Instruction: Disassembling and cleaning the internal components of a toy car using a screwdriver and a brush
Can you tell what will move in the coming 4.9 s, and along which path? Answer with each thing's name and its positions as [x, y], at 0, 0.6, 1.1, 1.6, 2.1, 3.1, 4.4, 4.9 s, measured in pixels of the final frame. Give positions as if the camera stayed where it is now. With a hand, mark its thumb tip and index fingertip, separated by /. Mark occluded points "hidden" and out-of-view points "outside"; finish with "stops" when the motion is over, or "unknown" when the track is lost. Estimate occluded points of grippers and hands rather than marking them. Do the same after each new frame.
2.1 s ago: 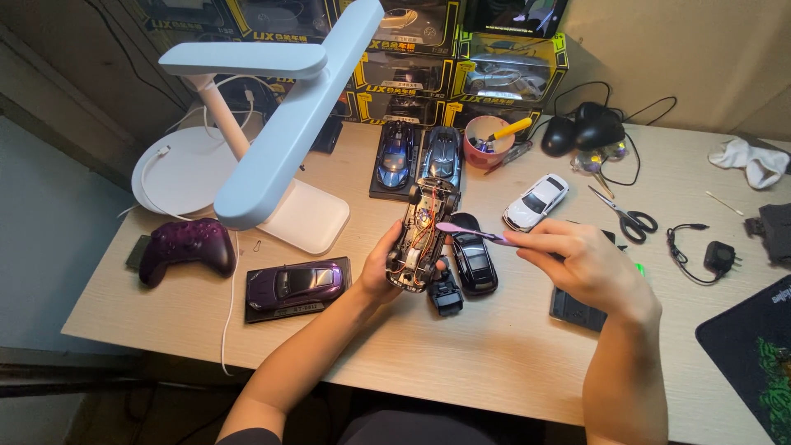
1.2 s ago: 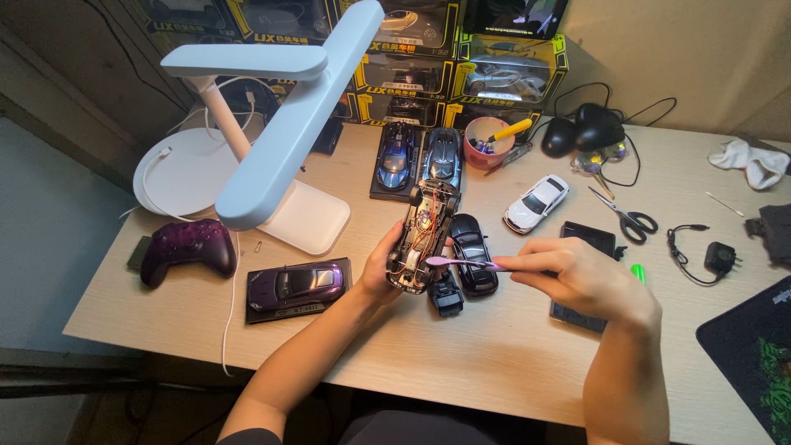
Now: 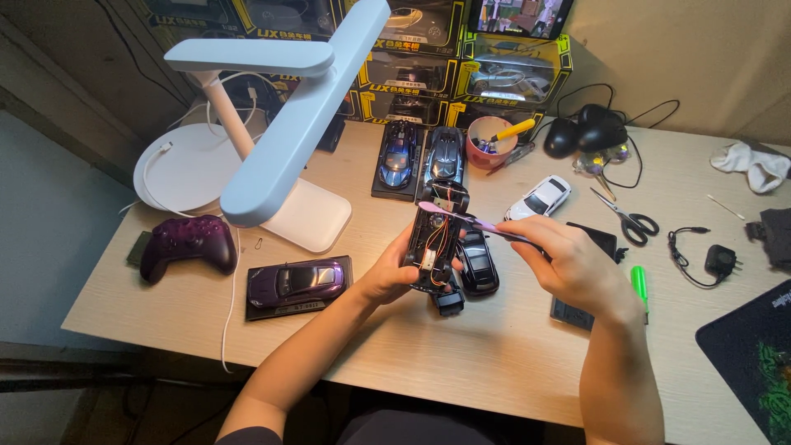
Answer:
purple toothbrush: [484, 226] [473, 259] [474, 249] [478, 242] [479, 239] [474, 252] [492, 255] [500, 249]
left hand: [420, 278]/[442, 218] [436, 298]/[444, 221] [436, 296]/[443, 223] [435, 298]/[444, 225] [434, 298]/[445, 222] [436, 300]/[443, 226] [424, 288]/[442, 217] [423, 288]/[442, 215]
right hand: [517, 244]/[497, 231] [501, 267]/[489, 269] [504, 260]/[491, 260] [506, 256]/[494, 253] [506, 256]/[495, 256] [503, 261]/[492, 261] [527, 268]/[506, 250] [531, 268]/[511, 250]

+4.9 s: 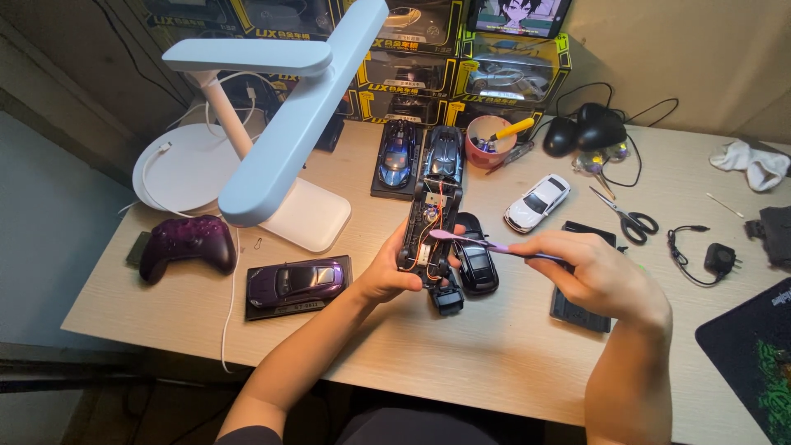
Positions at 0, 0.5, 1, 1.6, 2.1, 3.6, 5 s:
purple toothbrush: [499, 248] [495, 256] [485, 260] [492, 257] [486, 257] [503, 241] [508, 233]
left hand: [422, 287]/[441, 215] [420, 286]/[440, 215] [419, 288]/[439, 215] [418, 289]/[440, 216] [416, 289]/[438, 213] [415, 277]/[440, 214] [405, 219]/[428, 200]
right hand: [530, 267]/[511, 249] [529, 268]/[508, 250] [520, 280]/[496, 266] [525, 274]/[503, 256] [519, 277]/[498, 265] [535, 258]/[517, 236] [539, 255]/[522, 231]

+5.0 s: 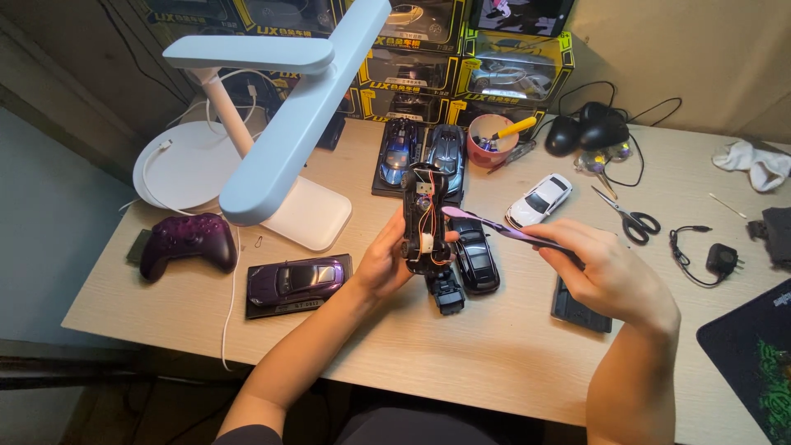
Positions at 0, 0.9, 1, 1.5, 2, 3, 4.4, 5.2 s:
black toy car chassis with wires: [426, 220] [429, 232] stops
purple toothbrush: [510, 232] [499, 237] [500, 236] [487, 243] [491, 232] [491, 235] [496, 237] [492, 255]
left hand: [407, 217]/[430, 199] [422, 248]/[437, 219] [423, 248]/[437, 216] [429, 257]/[440, 222] [432, 269]/[444, 227] [430, 267]/[445, 230] [432, 266]/[444, 218] [431, 263]/[441, 216]
right hand: [541, 255]/[525, 231] [535, 257]/[517, 232] [534, 257]/[517, 233] [522, 260]/[501, 240] [523, 253]/[506, 230] [524, 256]/[503, 234] [528, 257]/[507, 236] [528, 270]/[503, 250]

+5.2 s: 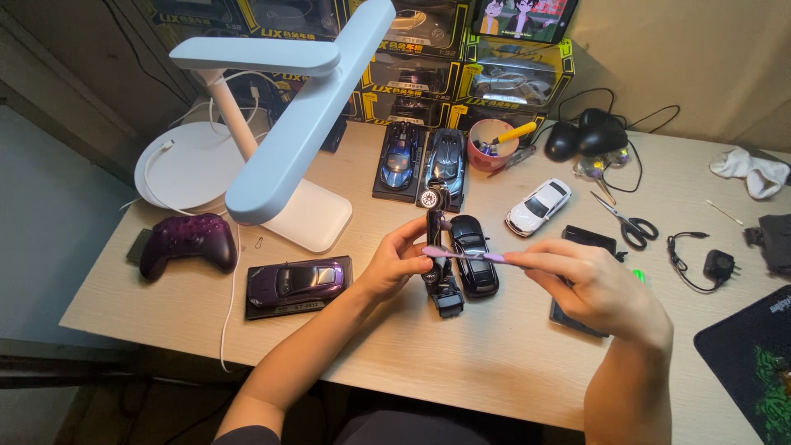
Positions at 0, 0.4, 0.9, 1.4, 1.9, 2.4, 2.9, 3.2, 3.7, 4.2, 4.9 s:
black toy car chassis with wires: [435, 235] [438, 240] [438, 238] [435, 230] [423, 234] [416, 238] [415, 238] [417, 238] [421, 242] stops
purple toothbrush: [493, 257] [498, 237] [494, 250] [508, 240] [522, 235] [508, 230] [493, 252] [499, 238] [490, 271] [495, 252] [493, 268]
left hand: [432, 264]/[442, 219] [434, 268]/[446, 223] [434, 266]/[445, 223] [430, 251]/[451, 221] [410, 217]/[447, 220] [405, 223]/[433, 231] [405, 223]/[436, 234] [404, 224]/[434, 234] [408, 227]/[438, 235] [409, 226]/[439, 232] [411, 227]/[443, 239]
right hand: [528, 273]/[503, 252] [530, 261]/[510, 237] [530, 269]/[503, 247] [542, 262]/[521, 239] [556, 256]/[540, 232] [536, 249]/[523, 229] [523, 265]/[505, 248] [527, 257]/[511, 238] [522, 277]/[501, 264] [526, 269]/[508, 251] [526, 278]/[504, 263]

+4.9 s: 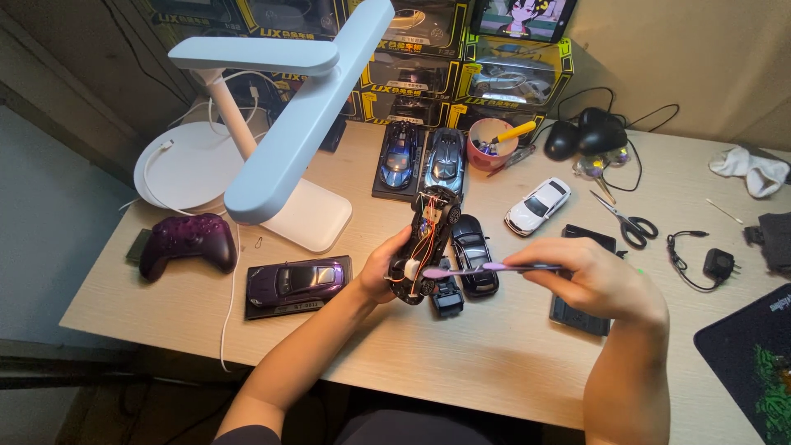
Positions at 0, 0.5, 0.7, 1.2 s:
purple toothbrush: [493, 268] [509, 239] [495, 274] [496, 270]
right hand: [526, 278]/[504, 263] [536, 260]/[521, 240] [527, 280]/[505, 267] [531, 282]/[507, 267]

